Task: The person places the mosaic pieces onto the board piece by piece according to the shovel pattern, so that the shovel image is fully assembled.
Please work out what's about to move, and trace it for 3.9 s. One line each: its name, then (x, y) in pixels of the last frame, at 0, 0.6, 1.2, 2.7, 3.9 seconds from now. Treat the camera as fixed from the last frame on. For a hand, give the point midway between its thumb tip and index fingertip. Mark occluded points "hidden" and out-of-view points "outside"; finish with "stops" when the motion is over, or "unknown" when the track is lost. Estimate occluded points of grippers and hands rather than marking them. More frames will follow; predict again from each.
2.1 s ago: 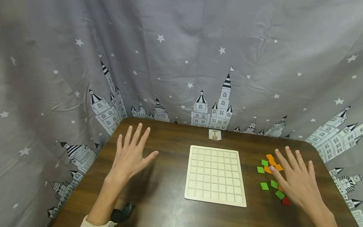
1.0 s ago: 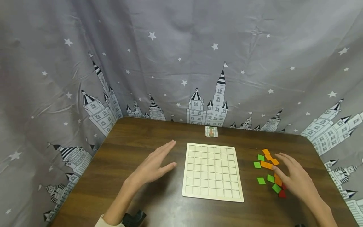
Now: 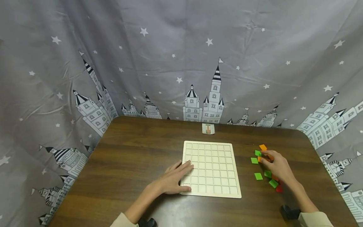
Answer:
green square mosaic tile: (258, 153) (258, 153) (258, 153) (256, 150) (228, 145)
right hand: (253, 155) (253, 154) (252, 154) (249, 151) (221, 145)

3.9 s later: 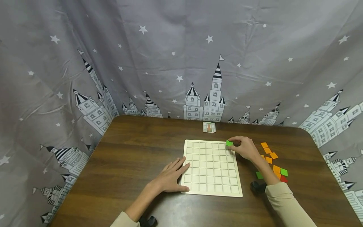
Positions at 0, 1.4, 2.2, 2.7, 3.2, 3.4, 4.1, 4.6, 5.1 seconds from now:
green square mosaic tile: (229, 144) (215, 146) stops
right hand: (222, 144) (209, 146) (210, 146) (210, 146) (210, 146) (210, 145) (231, 146) (249, 155) (247, 157)

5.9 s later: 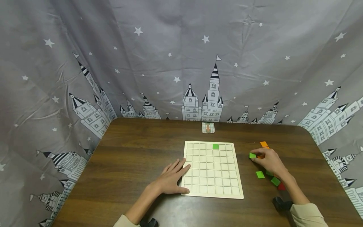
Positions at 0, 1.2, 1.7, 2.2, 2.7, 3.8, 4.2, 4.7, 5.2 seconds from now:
green square mosaic tile: (252, 155) (218, 145) (212, 145) (210, 146) stops
right hand: (244, 156) (211, 145) (204, 145) (201, 146) (201, 146) (209, 143) (222, 147) (251, 154) (273, 165)

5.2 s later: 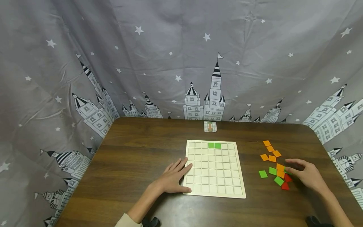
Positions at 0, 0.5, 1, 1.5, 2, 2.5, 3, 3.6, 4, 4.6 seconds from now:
green square mosaic tile: (286, 169) (287, 170) (288, 169) (288, 168) (282, 160) (263, 150) (239, 144) (215, 144) (208, 145) (205, 145)
right hand: (276, 164) (280, 167) (280, 168) (280, 167) (274, 159) (256, 150) (233, 144) (207, 144) (201, 145) (198, 145)

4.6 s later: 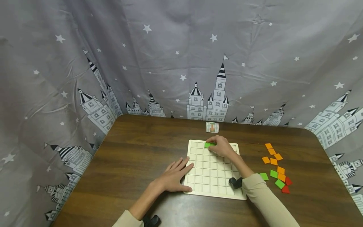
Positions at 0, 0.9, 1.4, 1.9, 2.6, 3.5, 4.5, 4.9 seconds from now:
right hand: (200, 145) (199, 145) (203, 142) (215, 145) (246, 160) (254, 176) (258, 171) (259, 161)

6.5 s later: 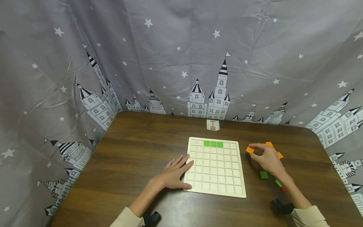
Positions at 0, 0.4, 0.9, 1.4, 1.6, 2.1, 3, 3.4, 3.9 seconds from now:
orange square mosaic tile: (250, 150) (234, 148) (221, 149) (216, 149) stops
right hand: (243, 150) (227, 148) (214, 149) (210, 149) (210, 149) (208, 149) (207, 149) (207, 149) (216, 146)

